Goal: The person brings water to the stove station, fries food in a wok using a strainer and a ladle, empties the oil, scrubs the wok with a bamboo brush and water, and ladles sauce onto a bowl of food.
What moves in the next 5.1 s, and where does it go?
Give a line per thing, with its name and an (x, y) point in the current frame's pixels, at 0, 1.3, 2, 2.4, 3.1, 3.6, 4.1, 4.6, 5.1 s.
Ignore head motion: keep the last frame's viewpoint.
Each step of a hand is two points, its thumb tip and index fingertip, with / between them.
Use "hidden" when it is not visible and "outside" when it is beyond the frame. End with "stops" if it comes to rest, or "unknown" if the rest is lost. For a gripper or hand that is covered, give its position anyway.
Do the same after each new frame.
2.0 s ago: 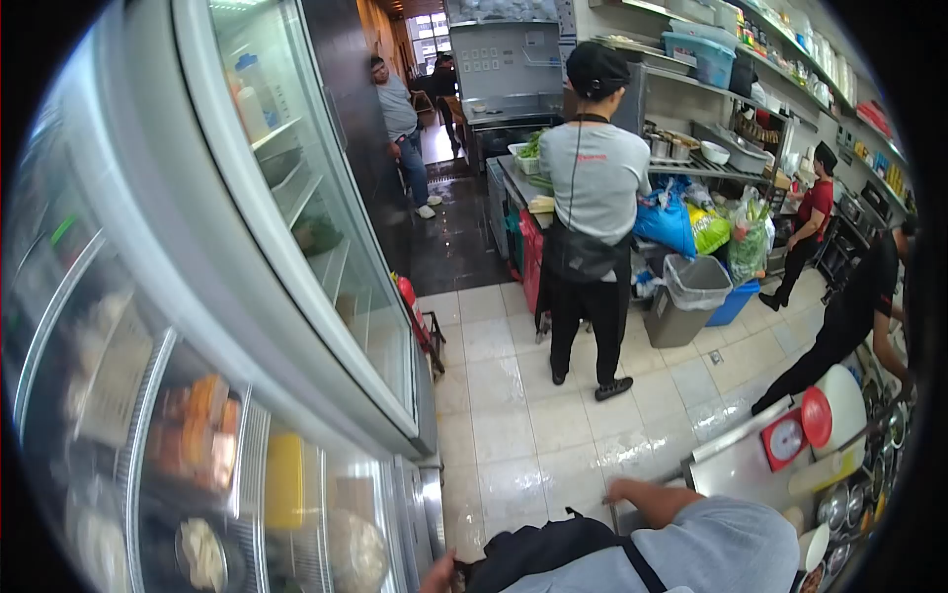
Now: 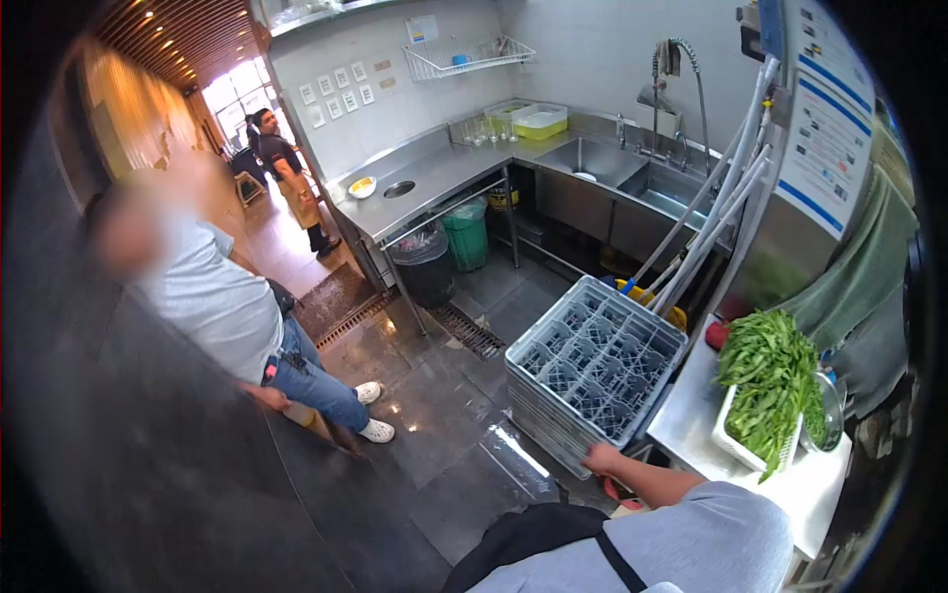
clear glass mug: hidden (486, 53) (486, 53) (486, 53) (467, 93) (446, 143) (402, 245) (458, 397) (476, 538)
left hand: (438, 561)/(441, 564) (354, 243)/(356, 245) (452, 70)/(449, 65) (451, 68)/(444, 71) (453, 72)/(447, 66) (452, 138)/(433, 136) (414, 227)/(410, 237) (539, 272)/(504, 243) (508, 536)/(510, 566)
right hand: (594, 478)/(598, 471) (495, 209)/(504, 213) (508, 52)/(510, 50) (492, 47)/(498, 40) (498, 35)/(496, 30) (441, 126)/(434, 142) (384, 228)/(398, 243) (432, 383)/(466, 381) (474, 565)/(508, 556)

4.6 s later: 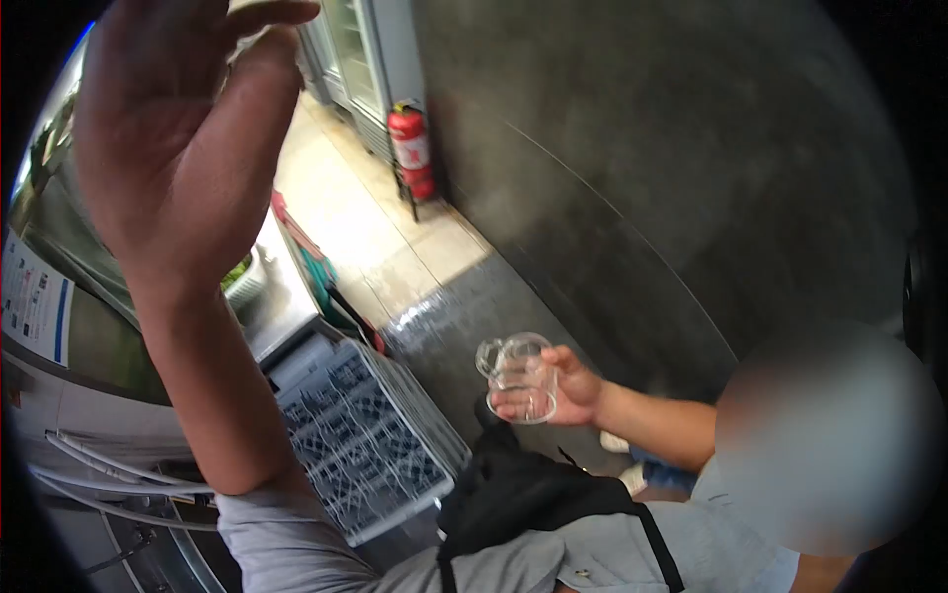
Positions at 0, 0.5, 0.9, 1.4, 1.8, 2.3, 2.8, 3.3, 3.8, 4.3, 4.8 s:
clear glass mug: (520, 380) (508, 230) (387, 156) (291, 123) (279, 108) (253, 104) (234, 84) (221, 88) (209, 99) (202, 107) (201, 112)
left hand: (329, 100)/(361, 24) (474, 194)/(477, 182) (367, 137)/(356, 147) (279, 112)/(276, 125) (270, 98)/(269, 109) (247, 96)/(248, 103) (232, 79)/(233, 80) (216, 83)/(219, 83) (204, 91)/(207, 90) (196, 100)/(197, 100) (193, 104)/(195, 105)
right hand: (552, 353)/(506, 368) (507, 180)/(478, 196) (378, 120)/(369, 143) (433, 166)/(443, 168) (373, 134)/(382, 137) (315, 82)/(319, 83) (311, 93)/(315, 93) (286, 46)/(288, 44) (255, 83)/(257, 82) (173, 140)/(176, 143) (174, 158)/(175, 159)

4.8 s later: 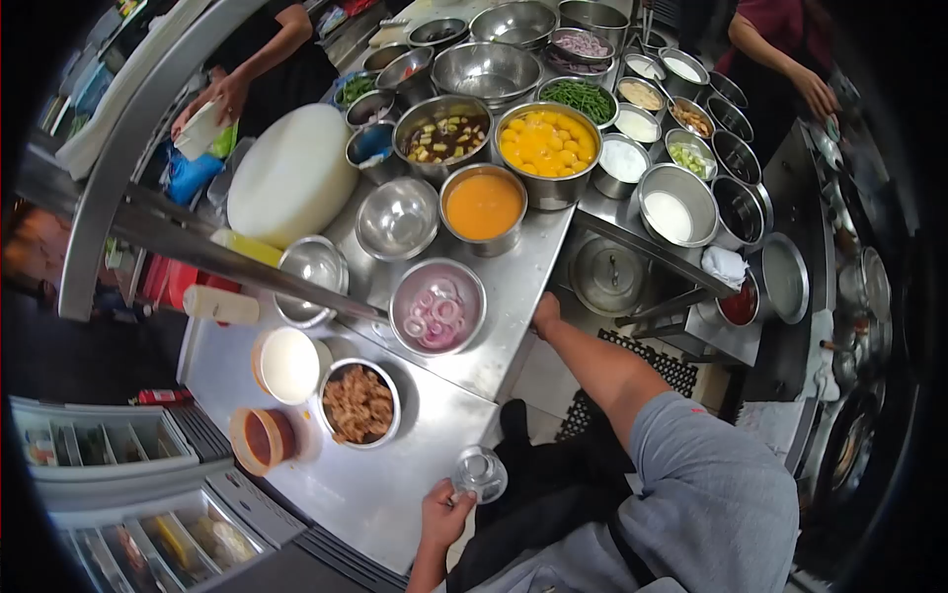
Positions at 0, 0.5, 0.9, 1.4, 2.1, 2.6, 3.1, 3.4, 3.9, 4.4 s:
clear glass mug: (478, 474) (543, 453) (556, 450) (547, 454) (556, 434) (558, 428) (560, 428) (562, 421) (563, 432) (622, 507)
translucent plastic pitcher: hidden (577, 349) (593, 394) (587, 398) (594, 378) (599, 376) (603, 373) (608, 379) (602, 333) hidden
left hand: (472, 494)/(470, 491) (557, 467)/(552, 478) (579, 455)/(568, 466) (575, 454)/(563, 463) (584, 435)/(571, 440) (584, 430)/(569, 435) (588, 430)/(573, 433) (587, 426)/(572, 430) (583, 448)/(572, 457) (660, 541)/(628, 533)
right hand: (531, 295)/(527, 298) (603, 315)/(603, 311) (609, 353)/(605, 345) (600, 369)/(595, 355) (603, 347)/(597, 336) (608, 346)/(604, 335) (616, 342)/(610, 331) (622, 348)/(619, 336) (628, 309)/(624, 306) (524, 254)/(520, 256)

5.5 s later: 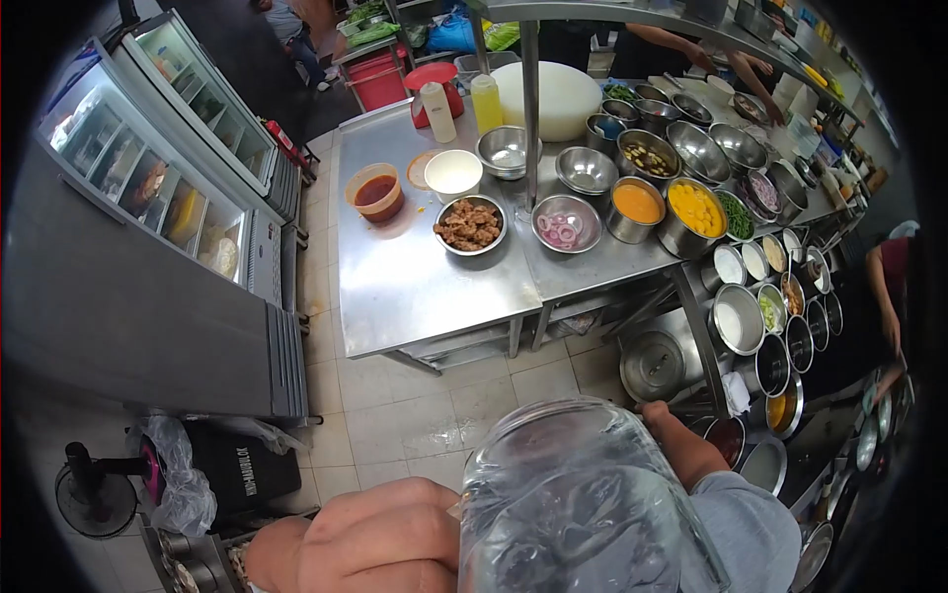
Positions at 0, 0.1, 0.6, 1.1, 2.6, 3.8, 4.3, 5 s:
clear glass mug: (585, 511) (563, 526) (486, 557) (443, 549) (516, 544) (487, 547) (486, 545) (442, 572)
left hand: outside/(457, 586) outside outside outside/(403, 558) outside outside/(378, 582) outside/(376, 574) outside/(342, 581)
right hand: (636, 404)/(636, 407) (627, 400)/(627, 404) (614, 393)/(616, 399) (619, 392)/(622, 397) (624, 411)/(630, 416) (616, 414)/(625, 415) (615, 423)/(625, 423) (606, 434)/(617, 433)

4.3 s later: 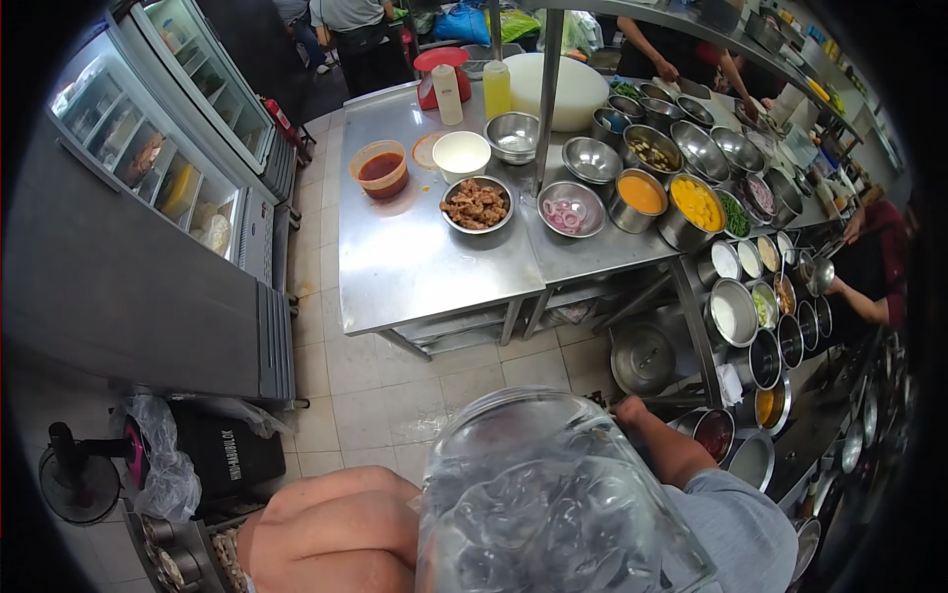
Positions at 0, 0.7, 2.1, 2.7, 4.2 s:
clear glass mug: (551, 501) (501, 539) (599, 319) hidden hidden
left hand: (466, 590)/(428, 548) outside/(382, 563) (590, 324)/(592, 334) (554, 303)/(546, 298) (710, 506)/(709, 505)
right hand: (610, 411)/(619, 412) (601, 421)/(611, 422) (632, 549)/(632, 545) (620, 530)/(617, 539) (752, 537)/(737, 528)

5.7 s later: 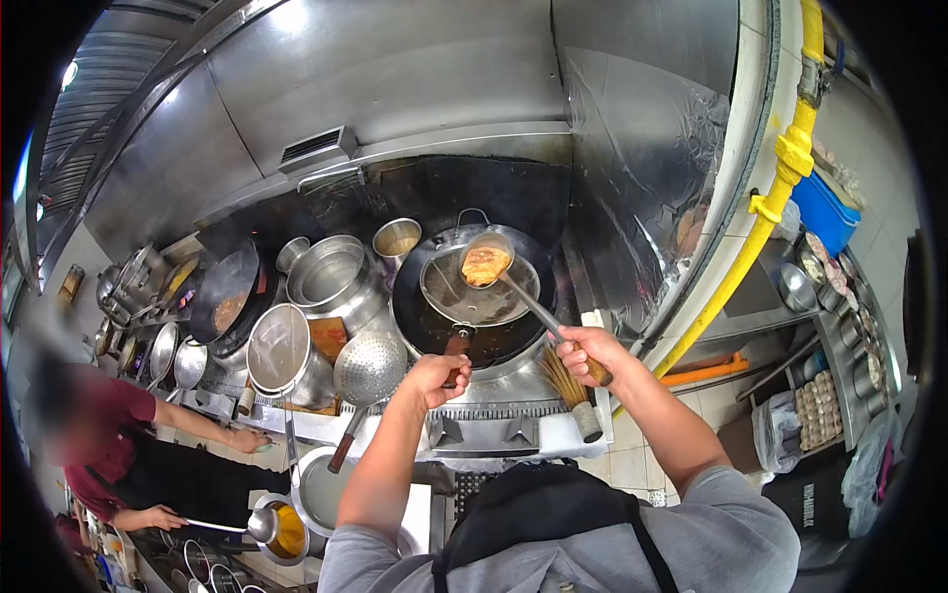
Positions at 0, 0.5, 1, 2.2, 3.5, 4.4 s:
steel ladle with wooden handle: (521, 294) (518, 279) (519, 294) (369, 328) (372, 385) (372, 385)
mesh strainer with wooden handle: (478, 286) (459, 289) (475, 302) stops
piece of fried food: (484, 265) (460, 283) (474, 293) stops
left hand: (467, 359)/(467, 363) (434, 349)/(435, 357) (437, 354)/(436, 369) (370, 457)/(369, 458) outside outside
right hand: (563, 329)/(559, 335) (561, 353)/(564, 326) (556, 366)/(558, 345) (386, 394)/(391, 384) (669, 497)/(674, 498) (555, 490)/(541, 463)

